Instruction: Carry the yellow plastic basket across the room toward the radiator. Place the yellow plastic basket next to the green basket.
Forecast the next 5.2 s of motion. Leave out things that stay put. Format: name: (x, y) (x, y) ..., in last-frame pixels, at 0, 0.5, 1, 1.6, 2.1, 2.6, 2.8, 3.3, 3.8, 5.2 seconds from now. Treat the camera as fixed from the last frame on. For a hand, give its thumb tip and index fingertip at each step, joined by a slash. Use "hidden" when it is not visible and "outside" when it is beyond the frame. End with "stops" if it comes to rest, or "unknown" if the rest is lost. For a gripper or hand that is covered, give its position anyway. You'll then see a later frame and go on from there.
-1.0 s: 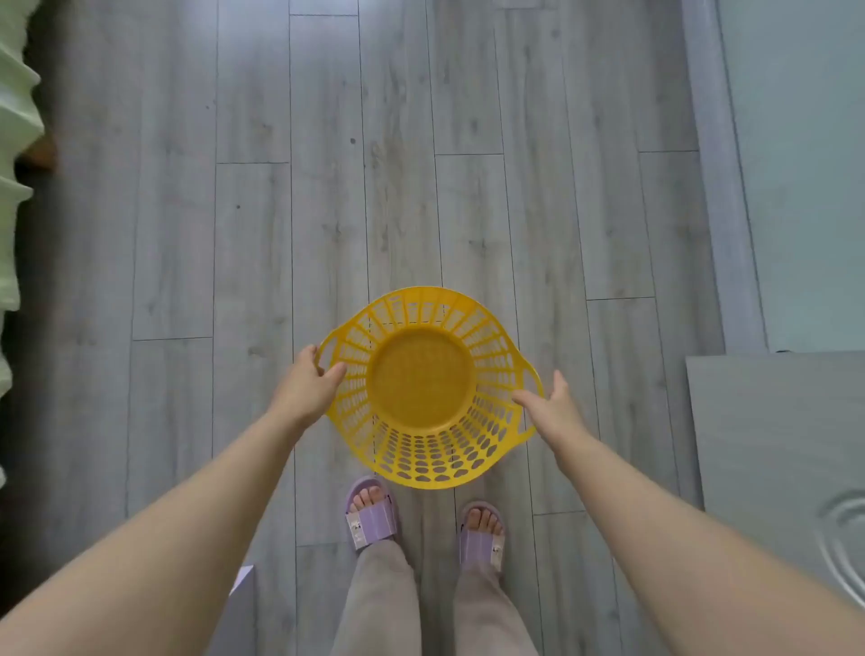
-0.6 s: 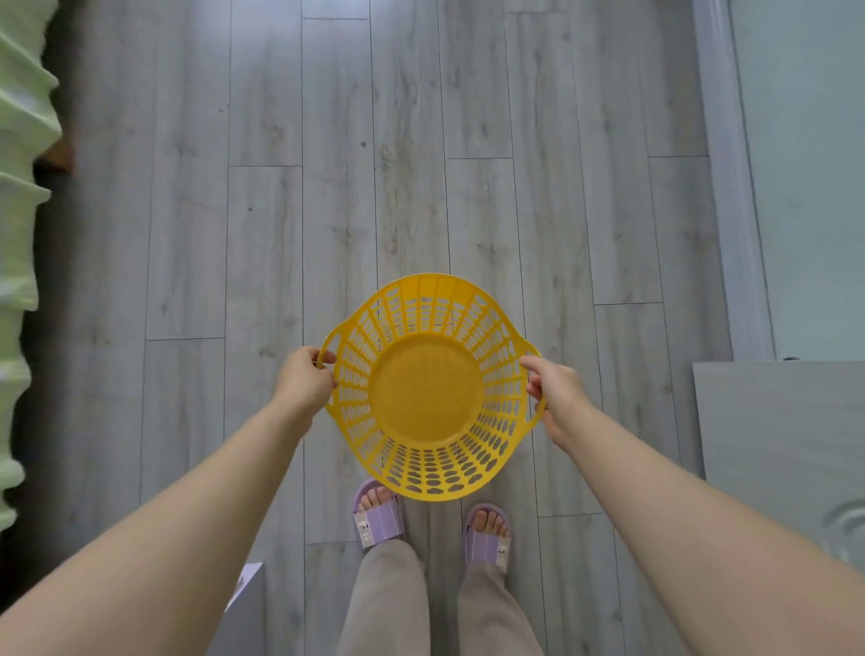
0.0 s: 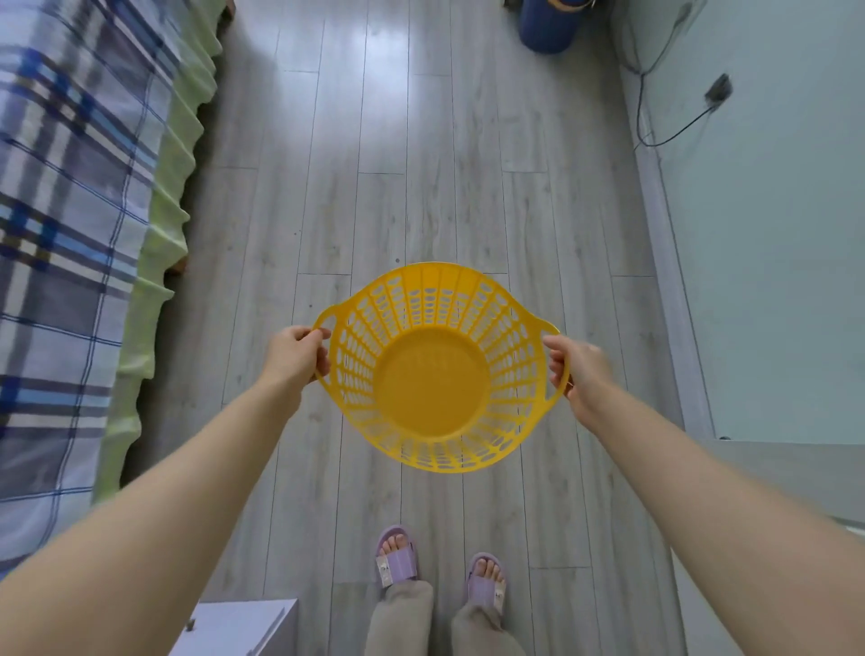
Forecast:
yellow plastic basket: (435, 368) (436, 180) outside outside outside outside outside outside outside outside
left hand: (316, 337)/(331, 333) (290, 99)/(304, 109) outside outside outside outside outside outside outside outside
right hand: (540, 339)/(549, 348) (592, 109)/(591, 113) outside outside outside outside outside outside outside outside

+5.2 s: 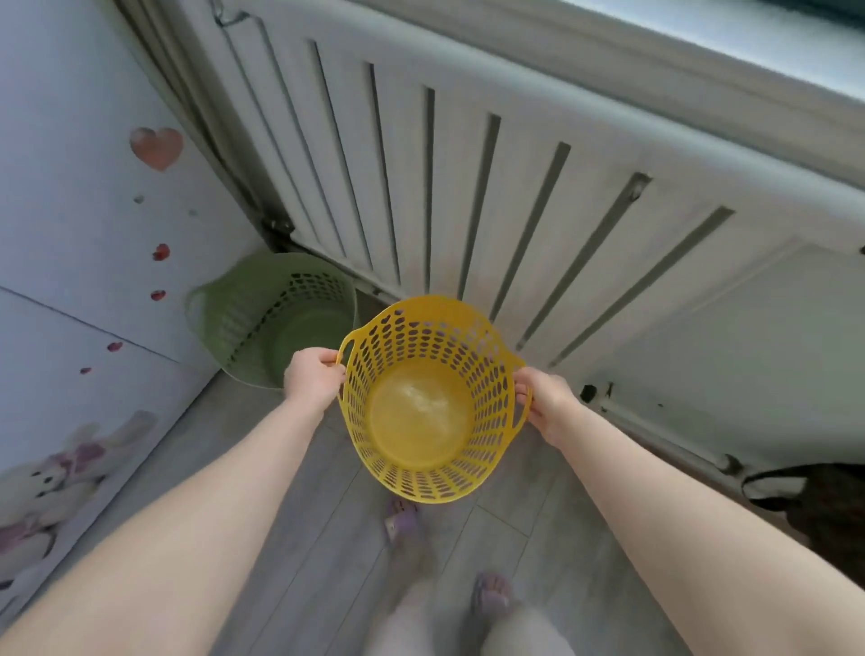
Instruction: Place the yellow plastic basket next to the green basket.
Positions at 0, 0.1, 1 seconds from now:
yellow plastic basket: (428, 400) (426, 389) (404, 370)
right hand: (508, 374)/(505, 379) (494, 374)/(493, 379) (443, 379)/(448, 380)

